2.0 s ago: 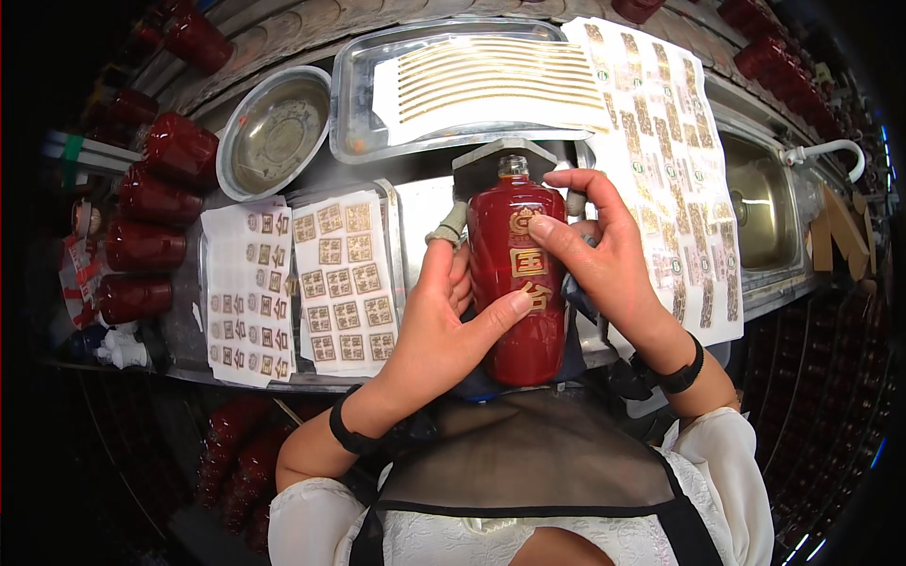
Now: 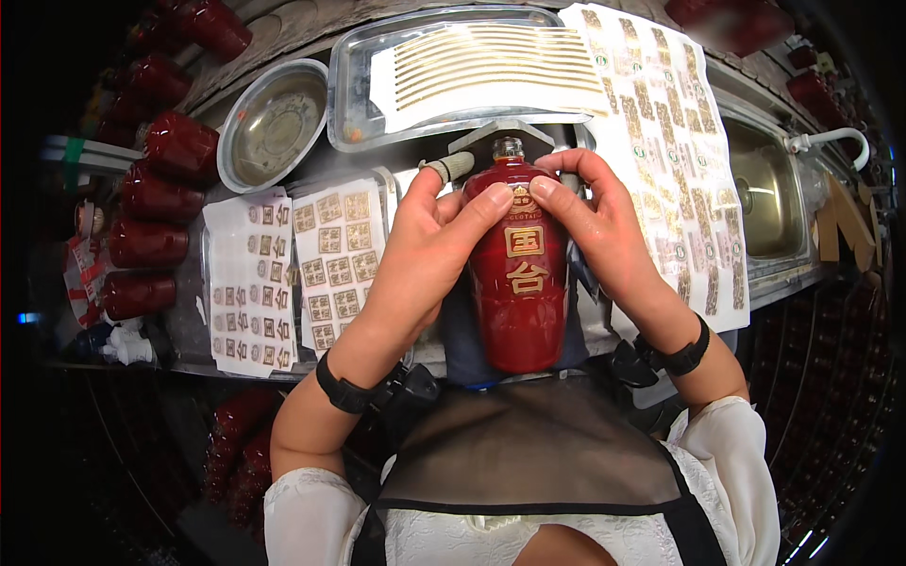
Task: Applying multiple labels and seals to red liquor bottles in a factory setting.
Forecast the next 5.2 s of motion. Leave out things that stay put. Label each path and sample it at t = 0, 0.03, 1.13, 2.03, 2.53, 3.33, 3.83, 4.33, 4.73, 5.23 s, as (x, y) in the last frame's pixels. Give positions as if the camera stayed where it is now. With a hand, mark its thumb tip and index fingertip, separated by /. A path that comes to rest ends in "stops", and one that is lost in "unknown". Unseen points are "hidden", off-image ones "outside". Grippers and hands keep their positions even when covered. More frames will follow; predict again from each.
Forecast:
left hand: (506, 189)/(482, 173) (505, 187)/(483, 171) (519, 242)/(471, 225) (525, 272)/(483, 218) (523, 274)/(489, 215) (524, 273)/(487, 214) (526, 271)/(487, 232) (522, 239)/(490, 206) (523, 252)/(485, 218) (524, 256)/(485, 218)
right hand: (535, 187)/(543, 166) (535, 187)/(543, 166) (540, 234)/(556, 175) (535, 253)/(559, 184) (537, 264)/(561, 185) (541, 261)/(558, 185) (538, 260)/(561, 186) (535, 248)/(557, 186) (545, 256)/(559, 185) (542, 264)/(556, 186)

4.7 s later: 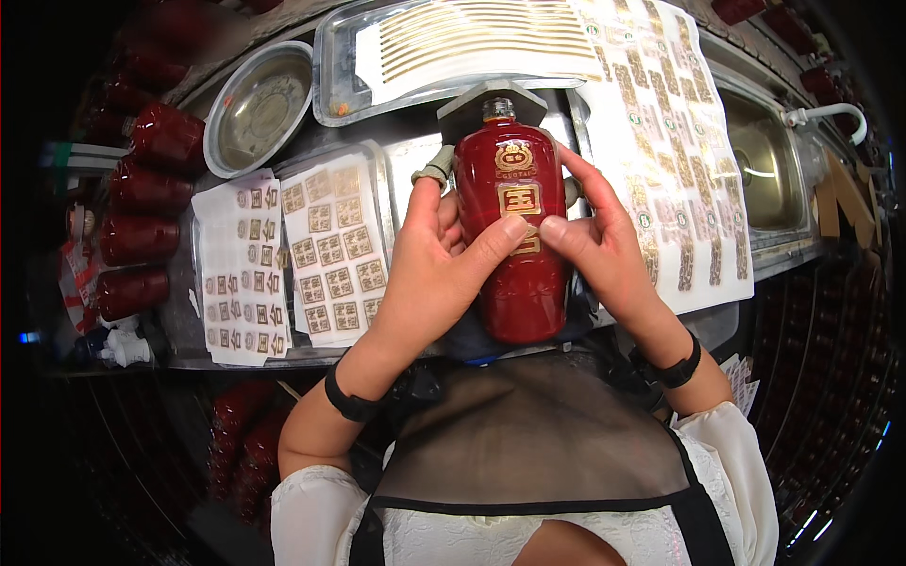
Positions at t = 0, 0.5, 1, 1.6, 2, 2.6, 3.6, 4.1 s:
left hand: (519, 214)/(478, 183) (520, 218)/(478, 182) (515, 221)/(476, 180) (506, 221)/(470, 165) (515, 234)/(470, 162) (512, 225)/(477, 170) (509, 168)/(466, 155) (501, 150)/(467, 141)
right hand: (543, 219)/(554, 148) (540, 227)/(551, 149) (546, 215)/(551, 146) (541, 224)/(555, 148) (532, 231)/(556, 147) (533, 227)/(550, 150) (527, 175)/(537, 135) (519, 148)/(526, 130)

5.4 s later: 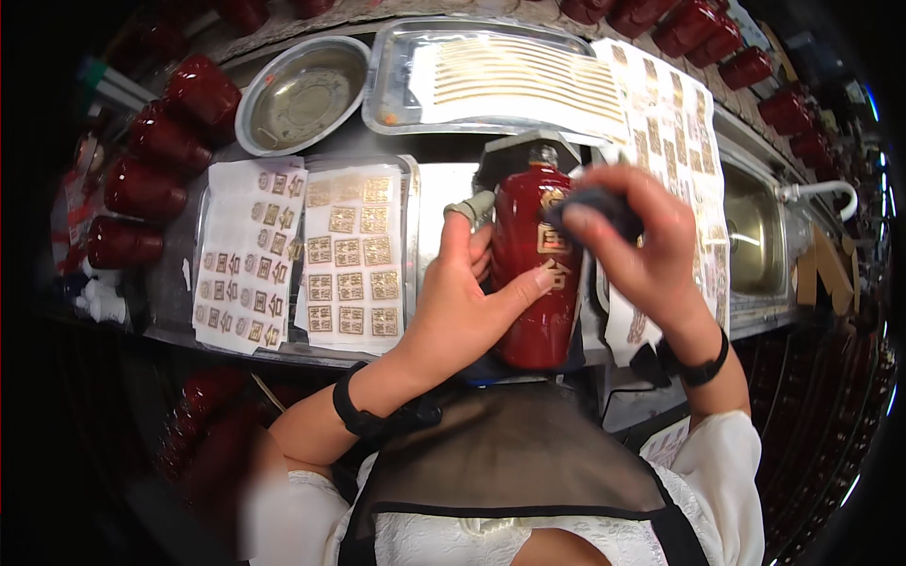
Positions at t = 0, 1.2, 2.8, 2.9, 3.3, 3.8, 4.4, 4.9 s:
dark blue squeegee card: (595, 216) (555, 340) (597, 297) (596, 296) (597, 296) (590, 290) (606, 180) (537, 278)
left hand: (549, 274)/(498, 235) (520, 265)/(493, 225) (556, 246)/(507, 191) (558, 242)/(498, 197) (561, 213)/(517, 182) (571, 178)/(545, 168) (543, 212)/(512, 192) (474, 240)/(471, 216)
right hand: (577, 204)/(588, 173) (558, 332)/(564, 312) (590, 280)/(607, 267) (592, 279)/(608, 267) (591, 280)/(606, 265) (572, 282)/(589, 263) (598, 166)/(611, 151) (557, 325)/(547, 302)

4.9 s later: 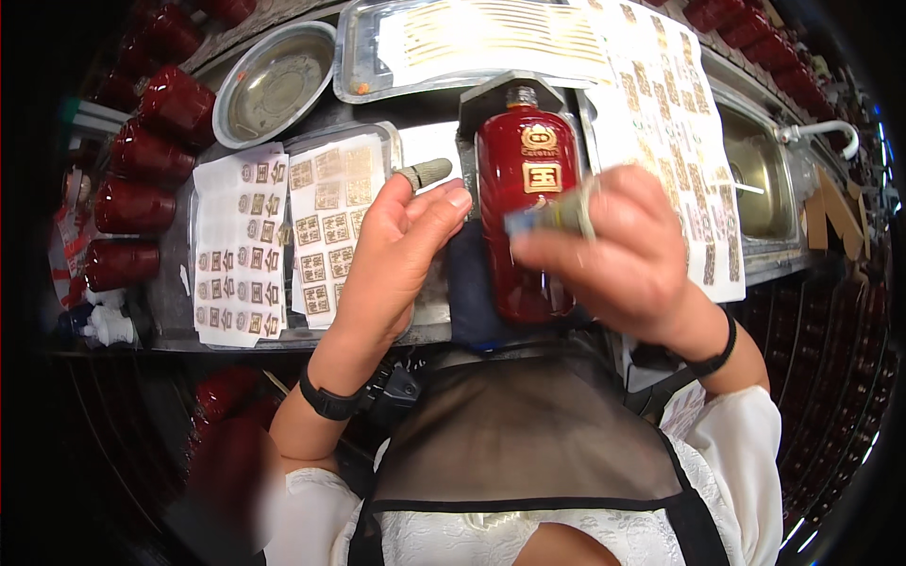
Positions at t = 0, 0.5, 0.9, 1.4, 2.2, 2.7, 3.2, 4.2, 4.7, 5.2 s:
dark blue squeegee card: (529, 222) (614, 229) (616, 215) (622, 214) (616, 236) (551, 215) (726, 295) (761, 231) hidden hidden
gold decal band with green seal: hidden hidden hidden hidden hidden hidden hidden (751, 200) (777, 186) (624, 245)
left hand: (459, 192)/(455, 171) (514, 206)/(477, 171) (557, 187)/(492, 164) (477, 239)/(466, 166) (534, 232)/(540, 179) (467, 172)/(475, 152) (439, 200)/(430, 158) (397, 220)/(384, 176) (550, 208)/(543, 118) (499, 280)/(498, 198)
right hand: (559, 273)/(543, 246) (607, 199)/(617, 189) (610, 188)/(621, 180) (609, 192)/(620, 181) (609, 213)/(620, 203) (568, 248)/(569, 238) (733, 255)/(740, 265) (752, 208)/(756, 209) (807, 178)/(811, 181) (725, 259)/(722, 258)

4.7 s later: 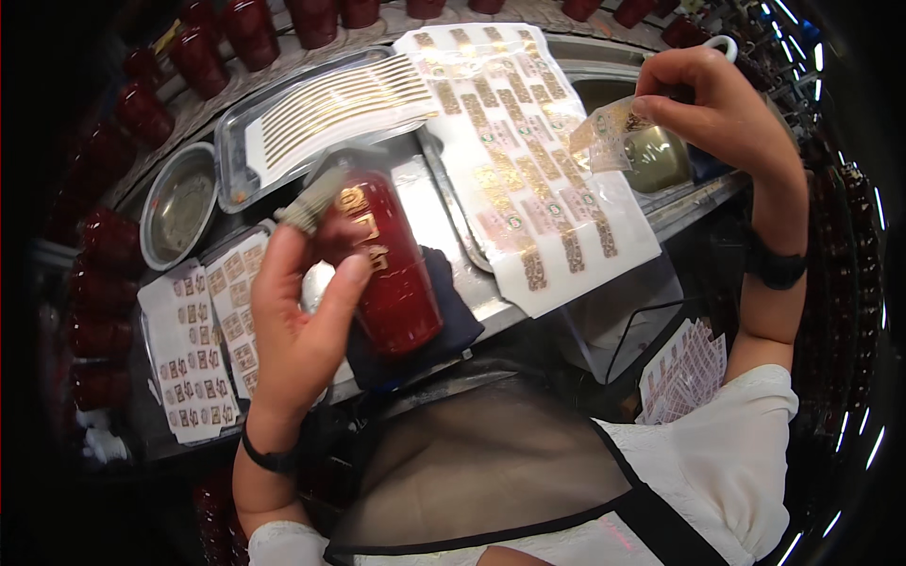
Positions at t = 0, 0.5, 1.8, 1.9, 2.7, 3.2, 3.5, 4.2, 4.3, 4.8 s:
dark blue squeegee card: hidden hidden hidden hidden hidden (520, 308) (519, 310) (501, 302) (499, 296) hidden
gold decal band with green seal: (609, 132) (418, 264) (416, 309) (413, 308) (395, 294) stops
left hand: (353, 258)/(333, 187) (340, 328)/(326, 262) (325, 350)/(312, 300) (323, 348)/(311, 299) (315, 332)/(300, 293) (311, 325)/(302, 293) (334, 315)/(297, 272) (394, 331)/(331, 262) (393, 329)/(327, 261) (394, 324)/(340, 273)
right hand: (637, 105)/(649, 106) (516, 235)/(524, 234) (502, 268)/(517, 274) (497, 268)/(511, 273) (464, 253)/(475, 260) (466, 242)/(468, 275) (466, 246)/(467, 274) (463, 236)/(458, 240) (463, 243)/(463, 225) (439, 306)/(442, 242)

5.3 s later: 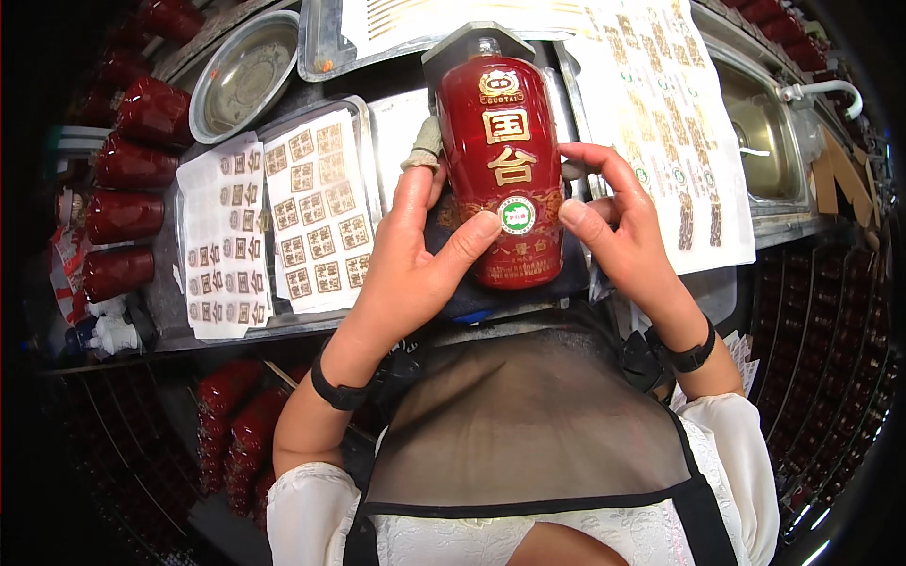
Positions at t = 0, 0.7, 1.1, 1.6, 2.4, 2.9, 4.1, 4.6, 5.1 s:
left hand: (499, 218)/(451, 143) (480, 205)/(455, 147) (490, 209)/(458, 149) (492, 213)/(459, 150) (500, 209)/(467, 156) (501, 202)/(473, 158) (498, 245)/(460, 171) (495, 254)/(455, 164) (501, 262)/(452, 166)
right hand: (559, 209)/(569, 154) (555, 197)/(558, 146) (552, 198)/(556, 147) (553, 193)/(556, 147) (550, 195)/(555, 147) (546, 197)/(554, 147) (547, 233)/(556, 154) (547, 243)/(558, 156) (544, 246)/(554, 155)

